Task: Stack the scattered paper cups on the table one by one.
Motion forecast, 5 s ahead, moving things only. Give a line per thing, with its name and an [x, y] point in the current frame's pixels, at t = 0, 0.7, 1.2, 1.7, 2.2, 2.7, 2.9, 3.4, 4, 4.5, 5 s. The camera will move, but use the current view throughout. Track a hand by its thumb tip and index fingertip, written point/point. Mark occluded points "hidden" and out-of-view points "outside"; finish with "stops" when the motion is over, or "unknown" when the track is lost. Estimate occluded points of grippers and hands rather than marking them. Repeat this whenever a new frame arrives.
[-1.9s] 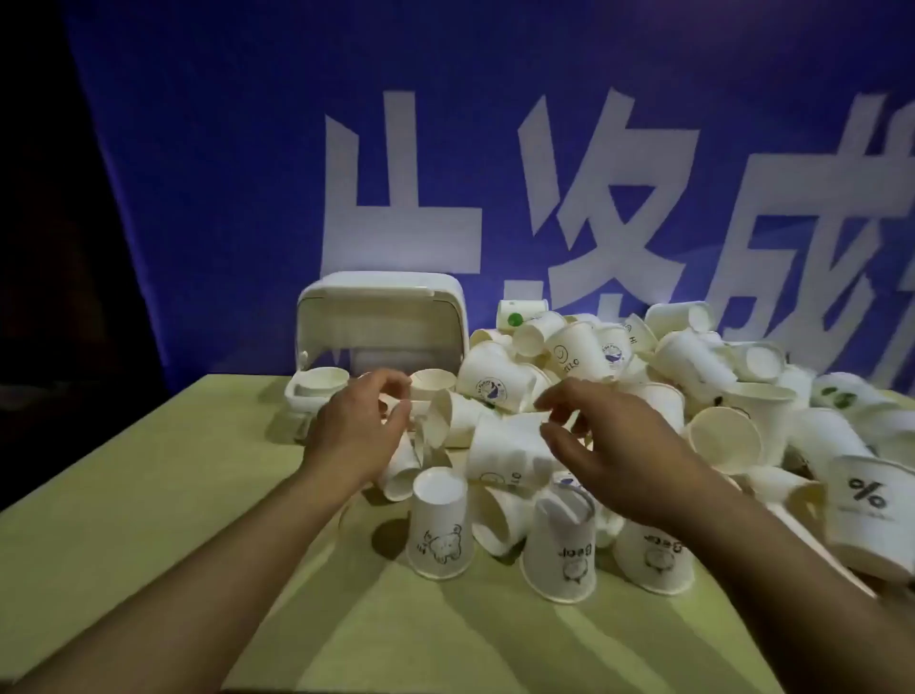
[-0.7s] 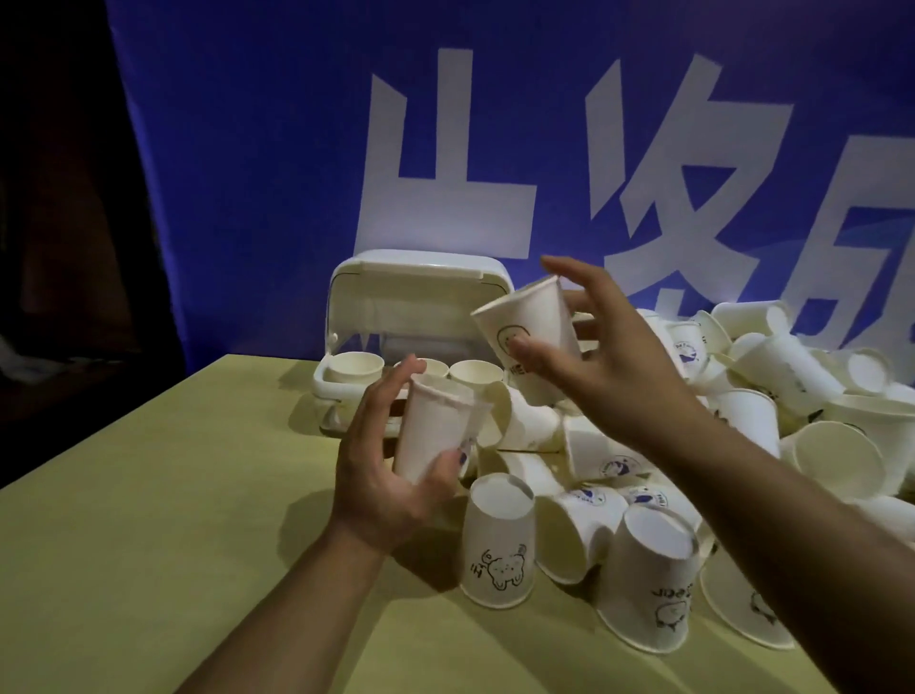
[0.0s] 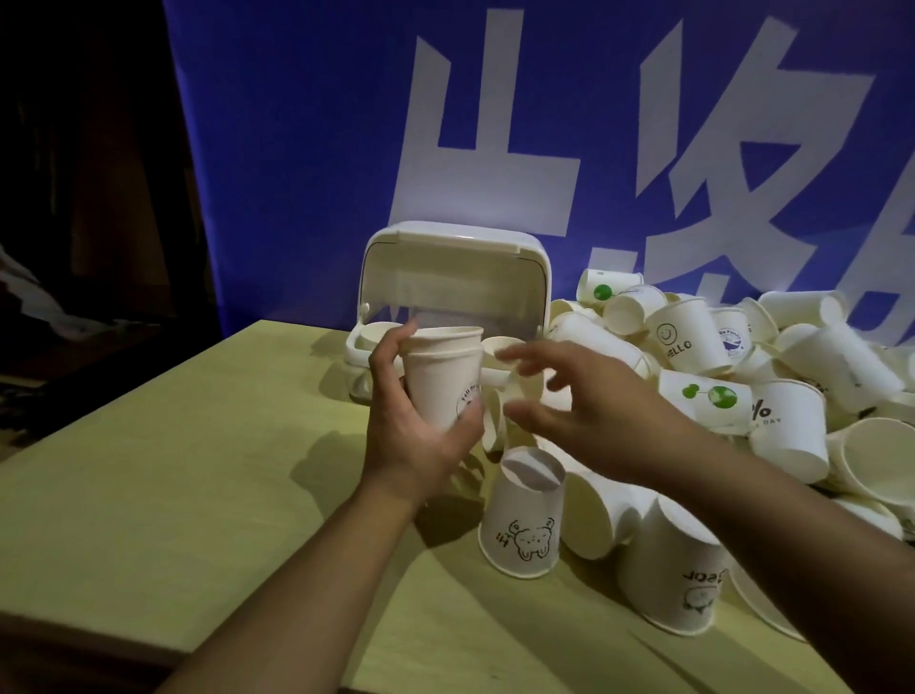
white paper cup with blue whale logo: [443, 389] [448, 389] [524, 446] [518, 446] [568, 505] [721, 622] [717, 628] [683, 600] [709, 648] [694, 626] [572, 536]
white paper cup with Hi cartoon: [523, 512] [521, 498] [545, 320] [533, 386] hidden hidden hidden hidden hidden hidden hidden
white paper cup with Bear print: [675, 567] [675, 567] [675, 567] [675, 567] [747, 539] [799, 462] [770, 500] [725, 528] hidden hidden hidden
white paper cup with Bear print: [768, 601] [768, 601] [768, 601] [768, 601] [768, 601] [768, 601] [768, 601] [811, 558] [817, 487] [712, 492] [586, 438]
left hand: [486, 399]/[417, 324] [481, 398]/[427, 330] [559, 466]/[507, 342] [550, 468]/[506, 354] [608, 542]/[582, 422] [810, 680]/[755, 471] [800, 691]/[729, 471] [759, 637]/[711, 491] [786, 693]/[764, 521] [772, 663]/[698, 465] [627, 550]/[577, 417]
right hand: [502, 402]/[490, 345] [511, 491]/[492, 420] [546, 378]/[592, 291] [602, 425]/[576, 372] [756, 522]/[760, 438] [835, 538]/[896, 459] [808, 556]/[845, 418] [812, 556]/[824, 482] [863, 537]/[900, 473] [795, 520]/[776, 471] [678, 469]/[661, 404]

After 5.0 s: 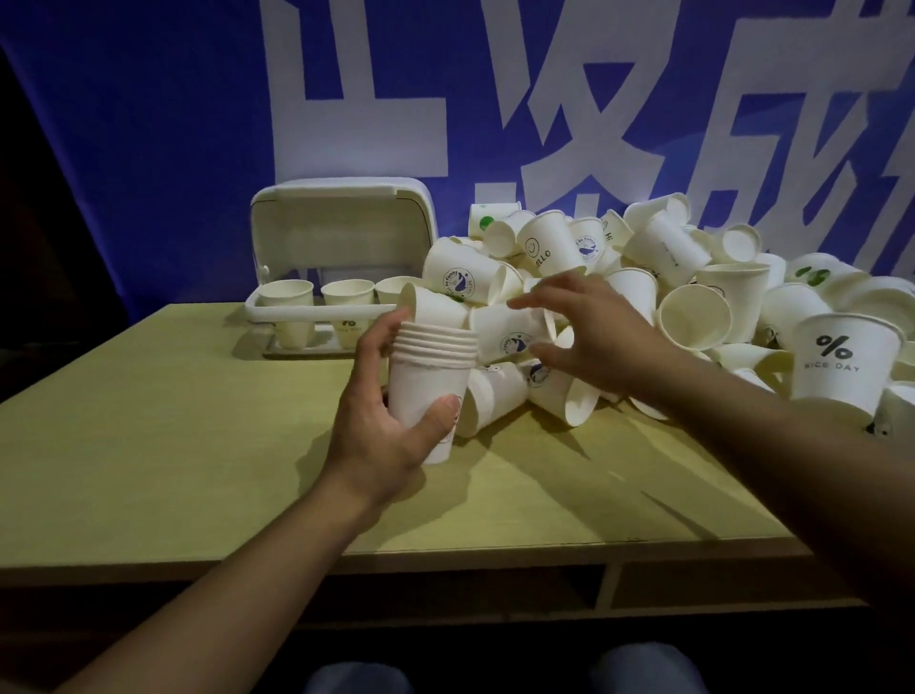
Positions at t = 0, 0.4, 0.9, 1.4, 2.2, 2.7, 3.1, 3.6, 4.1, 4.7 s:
white paper cup with blue whale logo: [426, 408] [413, 419] [435, 441] [400, 421] [409, 423] [424, 426] [386, 413] [372, 410] [434, 429] [423, 437]
white paper cup with blue whale logo: [509, 332] [506, 333] [455, 316] [398, 340] hidden hidden hidden hidden hidden hidden
white paper cup with blue whale logo: [462, 270] [462, 270] hidden hidden [500, 320] [445, 324] [389, 337] hidden hidden hidden
white paper cup with blue whale logo: [492, 396] [492, 396] [492, 396] [492, 396] [492, 396] [492, 396] [492, 396] [441, 385] [411, 298] [408, 355]
left hand: [455, 401]/[408, 307] [444, 414]/[400, 319] [466, 438]/[432, 323] [433, 408]/[363, 306] [447, 415]/[394, 317] [469, 430]/[397, 310] [432, 398]/[356, 319] [411, 392]/[333, 325] [471, 445]/[398, 325] [469, 440]/[405, 343]
right hand: [525, 349]/[507, 299] [520, 354]/[468, 291] [462, 340]/[435, 253] [452, 356]/[425, 324] [483, 328]/[493, 267] [436, 311]/[415, 261] [451, 362]/[429, 310] [476, 419]/[431, 342] [450, 323]/[469, 228] [529, 371]/[525, 322]

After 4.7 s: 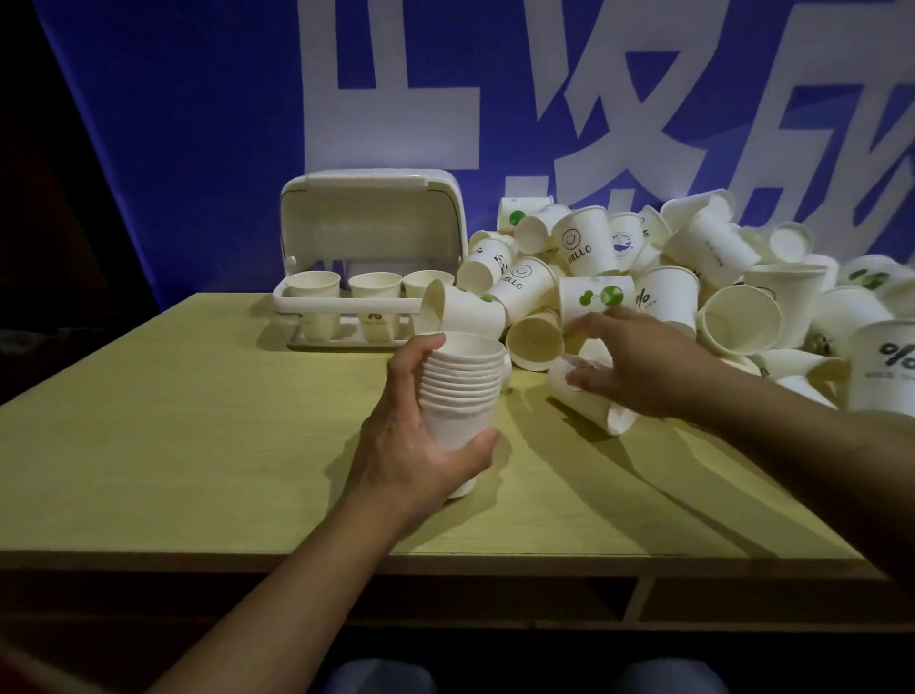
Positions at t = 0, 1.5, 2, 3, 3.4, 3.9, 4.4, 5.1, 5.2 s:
white paper cup with blue whale logo: [457, 436] [466, 455] [413, 401] [415, 405] [403, 415] [390, 412] [407, 418] [375, 410] [369, 408]
white paper cup with blue whale logo: [592, 393] [486, 292] [399, 306] hidden hidden hidden hidden hidden hidden
white paper cup with green globe print: [462, 310] [462, 310] [462, 310] [434, 255] [389, 321] hidden hidden hidden hidden
white paper cup with percent sign: hidden hidden [454, 359] [454, 359] [454, 359] [451, 364] [444, 236] [306, 308] hidden
left hand: [505, 441]/[442, 338] [511, 454]/[459, 318] [452, 396]/[366, 297] [455, 401]/[371, 300] [443, 393]/[331, 298] [428, 390]/[329, 314] [453, 387]/[362, 298] [411, 373]/[286, 305] [407, 370]/[273, 304]
right hand: [564, 371]/[561, 321] [507, 304]/[516, 281] [492, 340]/[454, 292] [433, 263]/[467, 194] [419, 333]/[398, 290] [468, 391]/[432, 333] [450, 254]/[484, 180] [443, 346]/[409, 306] [449, 356]/[409, 305]

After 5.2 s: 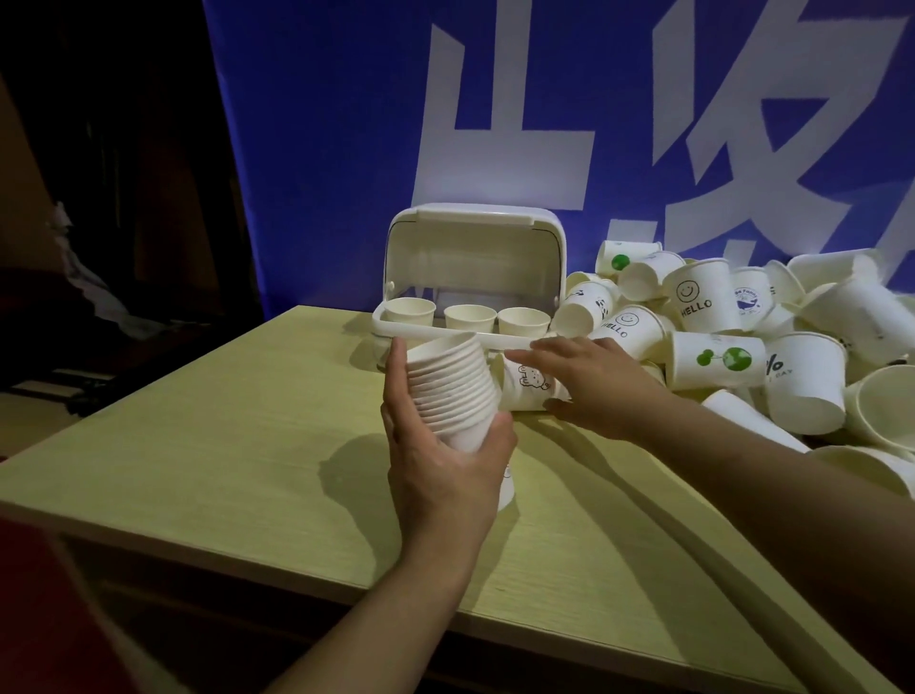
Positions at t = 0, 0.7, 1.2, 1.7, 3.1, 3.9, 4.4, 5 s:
white paper cup with blue whale logo: [472, 452] [498, 451] [517, 476] [610, 455] [570, 452] [599, 481] [596, 477] [595, 472]
white paper cup with Hi cartoon: [530, 382] [546, 254] [532, 366] hidden hidden hidden hidden hidden
white paper cup with green globe print: [715, 361] [715, 361] [715, 361] [720, 364] [568, 333] hidden hidden hidden
white paper cup with HELLO smiley: [702, 296] [702, 296] [702, 296] [702, 296] [702, 296] [634, 294] [588, 301] [580, 337]
left hand: [510, 416]/[398, 337] [545, 430]/[458, 333] [557, 447]/[472, 336] [667, 435]/[607, 318] [609, 396]/[531, 316] [644, 432]/[586, 322] [640, 431]/[574, 318] [632, 420]/[562, 318]
right hand: [542, 401]/[507, 344] [537, 281]/[587, 202] [573, 387]/[548, 331] [714, 388]/[674, 320] [654, 411]/[639, 339] [663, 296]/[689, 251] [614, 323]/[628, 250] [706, 419]/[691, 369]

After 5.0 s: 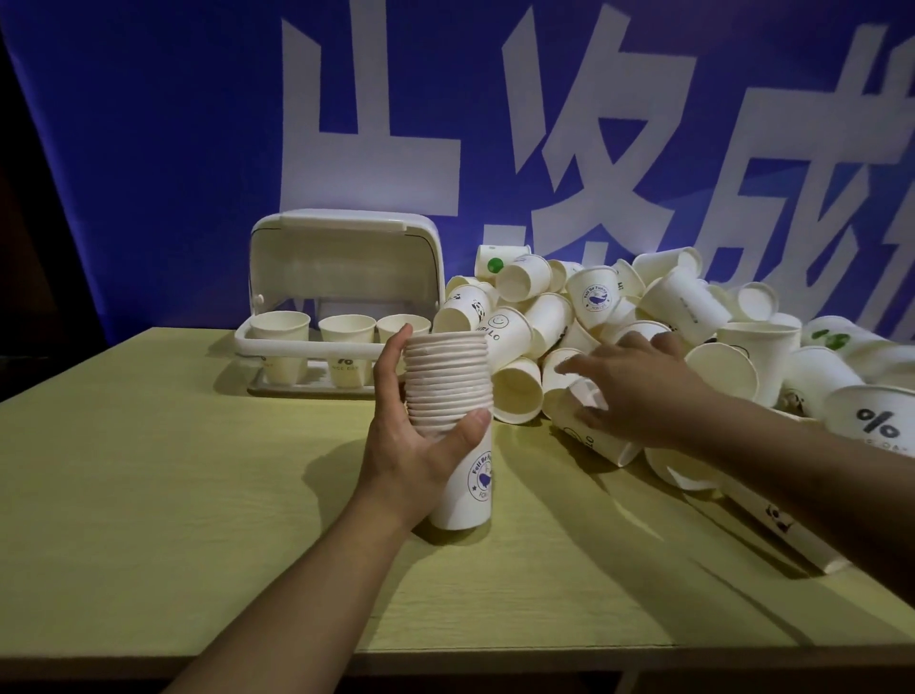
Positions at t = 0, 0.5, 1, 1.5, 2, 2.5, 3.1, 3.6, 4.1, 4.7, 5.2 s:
white paper cup with blue whale logo: [459, 475] [459, 477] [468, 482] [542, 490] [511, 484] [508, 488] [505, 486] [516, 501] [525, 521] [534, 521] [585, 539]
white paper cup with round doodle: [593, 426] [583, 425] [605, 345] [634, 292] [548, 380] hidden hidden hidden hidden hidden hidden
white paper cup with panda print: [789, 524] [789, 524] [789, 524] [789, 524] [789, 524] [789, 524] outside [632, 347] [533, 310] [542, 350] hidden
white paper cup with percent sign: [872, 426] [872, 426] [872, 426] [872, 426] [872, 426] [872, 426] [872, 426] [872, 426] [872, 426] [868, 479] [866, 517]
left hand: [490, 418]/[418, 323] [492, 420]/[419, 320] [502, 430]/[435, 322] [598, 448]/[542, 296] [546, 427]/[459, 326] [545, 428]/[451, 330] [540, 428]/[449, 338] [557, 440]/[472, 329] [578, 474]/[509, 340] [583, 473]/[497, 333] [633, 503]/[556, 345]
right hand: [568, 407]/[554, 362] [568, 454]/[535, 389] [577, 374]/[588, 284] [603, 295]/[619, 230] outside outside outside [655, 397]/[720, 349] [540, 343]/[595, 232] [694, 465]/[686, 366] [805, 499]/[803, 408]

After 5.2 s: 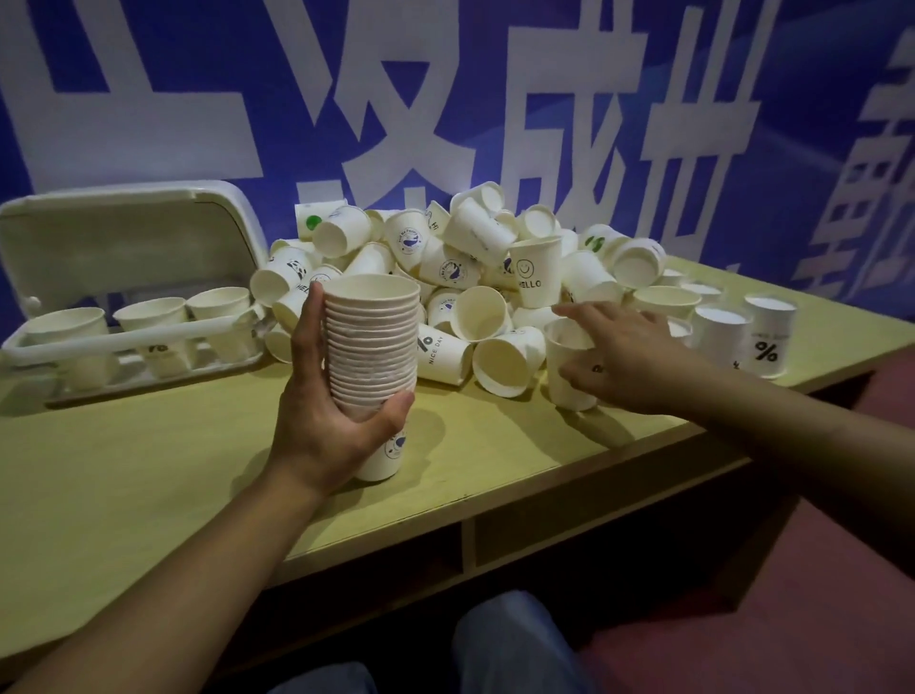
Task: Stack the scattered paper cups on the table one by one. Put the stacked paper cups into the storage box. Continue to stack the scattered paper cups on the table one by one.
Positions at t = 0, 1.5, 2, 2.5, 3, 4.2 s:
white paper cup with blue whale logo: [375, 436] [21, 318] [39, 288] [69, 311] [89, 288] [62, 284]
white paper cup with percent sign: [575, 363] outside hidden hidden hidden hidden
white paper cup with small dark print: [73, 348] [73, 348] [73, 348] [85, 349] [107, 322] [69, 301]
left hand: [411, 398]/[319, 281] [53, 260]/outside [70, 263]/outside [103, 297]/outside [115, 282]/[31, 225] [390, 334]/[390, 320]
right hand: [557, 365]/[553, 298] [167, 372]/[146, 370] [166, 377]/[140, 377] [160, 376]/[135, 379] [164, 380]/[138, 382] [427, 327]/[401, 325]

